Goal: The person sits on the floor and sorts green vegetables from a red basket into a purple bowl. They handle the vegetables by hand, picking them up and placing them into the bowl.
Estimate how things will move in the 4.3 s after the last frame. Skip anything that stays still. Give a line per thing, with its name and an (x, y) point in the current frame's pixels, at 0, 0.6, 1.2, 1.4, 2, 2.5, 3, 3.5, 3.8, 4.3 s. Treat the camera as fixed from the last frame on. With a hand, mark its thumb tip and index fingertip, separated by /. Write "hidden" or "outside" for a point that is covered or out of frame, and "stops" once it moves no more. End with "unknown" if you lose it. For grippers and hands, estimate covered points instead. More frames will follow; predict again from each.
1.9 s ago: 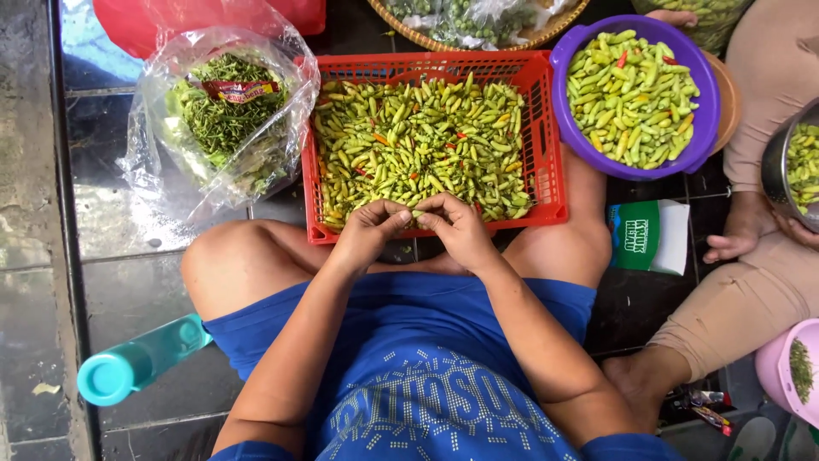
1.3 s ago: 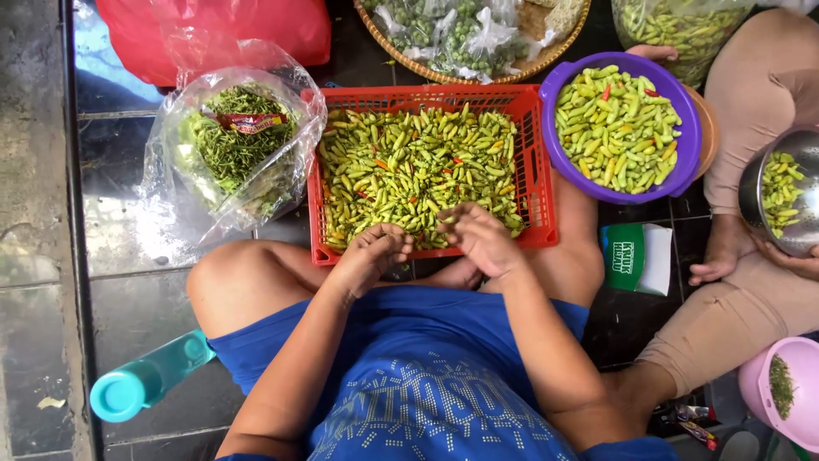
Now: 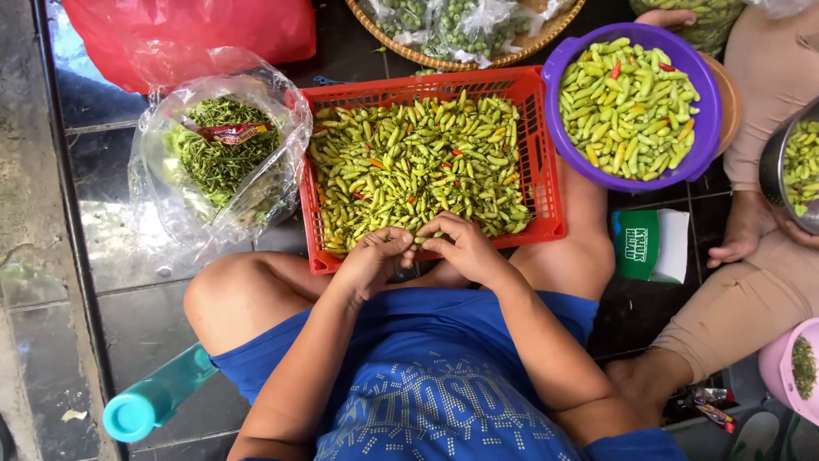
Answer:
handful of green chili peppers: (421, 239) (445, 237) (425, 243) (423, 244) (426, 245) (429, 245) (422, 242) (416, 239) (413, 238) (402, 245)
left hand: (412, 235)/(413, 238) (372, 242)/(383, 228) (400, 247)/(399, 236) (411, 244)/(408, 244) (384, 231)/(388, 236) (423, 250)/(424, 238) (371, 228)/(377, 226) (382, 234)/(385, 231) (403, 239)/(400, 236) (391, 228)/(392, 229)
right hand: (422, 241)/(417, 235) (430, 237)/(427, 233) (419, 246)/(421, 242) (417, 248)/(421, 243) (434, 236)/(429, 232) (431, 235)/(427, 229) (428, 228)/(417, 227) (414, 243)/(413, 233) (413, 242)/(409, 231) (395, 250)/(393, 233)

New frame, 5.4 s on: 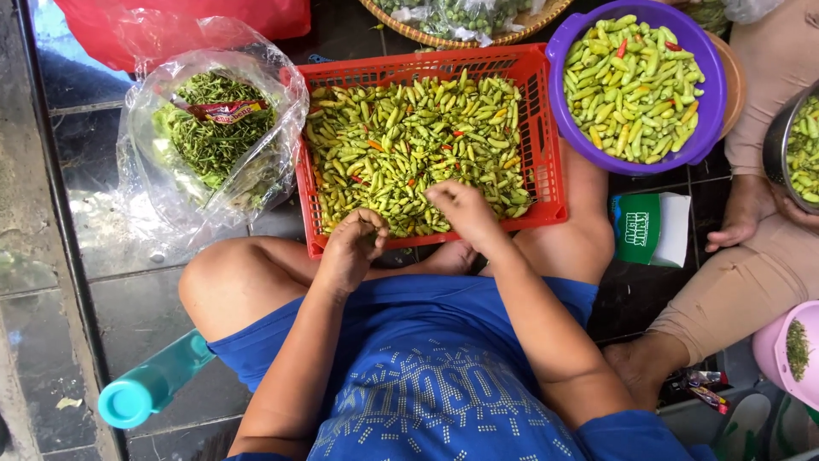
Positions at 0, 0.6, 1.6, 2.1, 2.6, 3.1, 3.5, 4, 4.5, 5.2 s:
handful of green chili peppers: hidden (436, 228) (428, 226) (419, 226) (410, 226) (402, 225) (406, 228) (433, 231) hidden hidden
left hand: (372, 227)/(378, 223) (392, 224)/(399, 219) (407, 228)/(409, 227) (381, 225)/(387, 225) (387, 223)/(387, 218) (398, 218)/(391, 219) (390, 221)/(390, 228) (385, 223)/(390, 228) (366, 230)/(374, 222) (353, 219)/(367, 218)
right hand: (428, 194)/(425, 192) (422, 206)/(415, 202) (425, 207)/(416, 213) (409, 213)/(406, 207) (405, 209)/(401, 201) (404, 225)/(401, 214) (403, 230)/(399, 222) (426, 216)/(420, 217) (397, 216)/(397, 212) (386, 219)/(392, 210)

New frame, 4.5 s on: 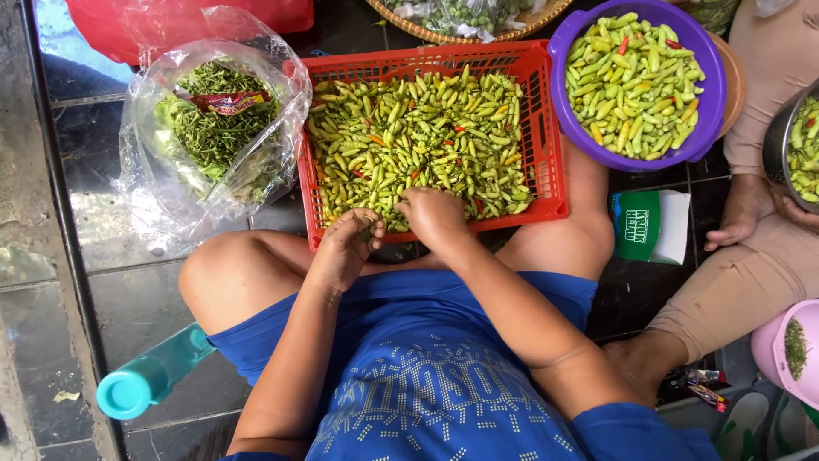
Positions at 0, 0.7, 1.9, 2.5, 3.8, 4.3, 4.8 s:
left hand: (368, 222)/(376, 215) (355, 211)/(369, 211) (364, 194)/(366, 191) (364, 197)/(368, 191) (401, 221)/(403, 222) (377, 215)/(382, 219) (379, 212)/(384, 211)
right hand: (398, 210)/(399, 206) (388, 212)/(394, 204) (449, 150)/(446, 133) (397, 202)/(397, 195) (408, 230)/(404, 225) (414, 184)/(412, 179) (409, 194)/(404, 184)

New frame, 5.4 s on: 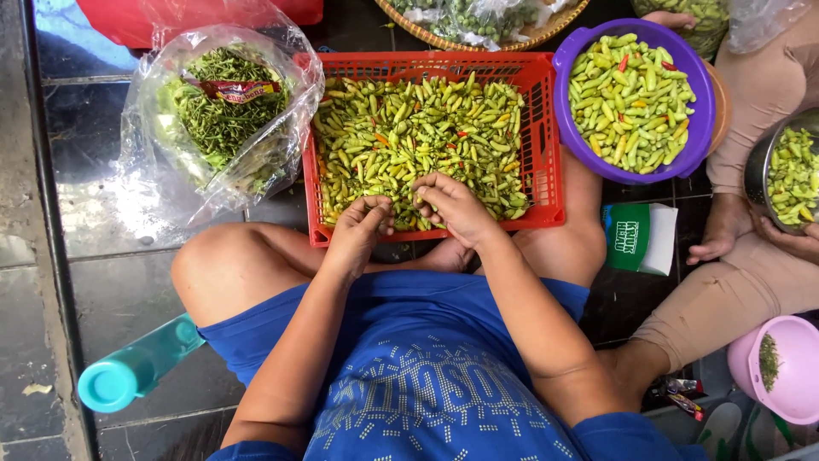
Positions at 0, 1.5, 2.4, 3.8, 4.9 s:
handful of green chili peppers: (424, 202) hidden (408, 215) (427, 199) (444, 196)
left hand: (387, 205)/(391, 203) (370, 205)/(374, 199) (400, 205)/(400, 209) (397, 200)/(388, 196) (384, 214)/(391, 205)
right hand: (420, 192)/(414, 188) (399, 204)/(398, 198) (402, 221)/(403, 206) (415, 201)/(412, 193) (444, 192)/(441, 181)

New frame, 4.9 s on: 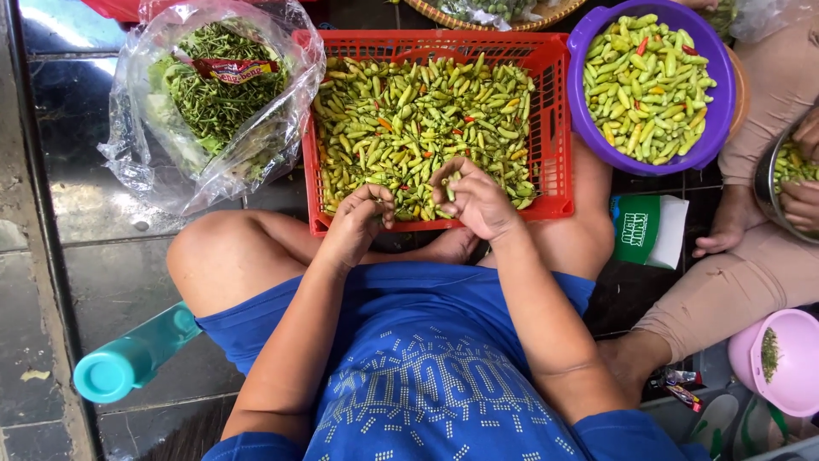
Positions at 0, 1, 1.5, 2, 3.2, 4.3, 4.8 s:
handful of green chili peppers: (448, 187) (440, 197) (427, 200) (412, 209) hidden (437, 206) (447, 201)
left hand: (384, 205)/(392, 196) (404, 199)/(409, 200) (418, 205)/(414, 206) (404, 197)/(402, 202) (387, 203)/(390, 196) (408, 205)/(415, 208) (397, 199)/(404, 199)
right hand: (448, 183)/(444, 171) (433, 183)/(428, 183) (429, 182)/(423, 185) (413, 206)/(409, 202) (429, 200)/(437, 193) (435, 184)/(430, 182) (424, 181)/(423, 172)

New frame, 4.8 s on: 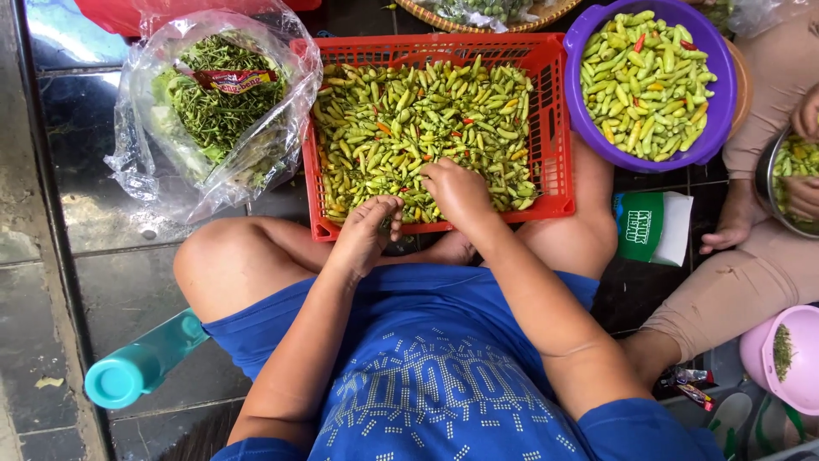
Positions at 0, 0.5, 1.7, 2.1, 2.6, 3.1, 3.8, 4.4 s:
handful of green chili peppers: (445, 202) (455, 197) (437, 200) (439, 197) (429, 200) (432, 201) (442, 207) (526, 168)
left hand: (395, 202)/(402, 201) (410, 185)/(406, 179) (425, 207)/(428, 208) (418, 197)/(422, 196) (413, 192)/(415, 197) (425, 196)/(421, 189) (417, 198)/(418, 205) (402, 204)/(397, 210)
right hand: (422, 183)/(421, 174) (450, 186)/(443, 177) (438, 181)/(434, 184) (440, 174)/(432, 177) (428, 186)/(427, 186) (427, 189)/(425, 188) (428, 208)/(425, 199) (502, 179)/(503, 152)

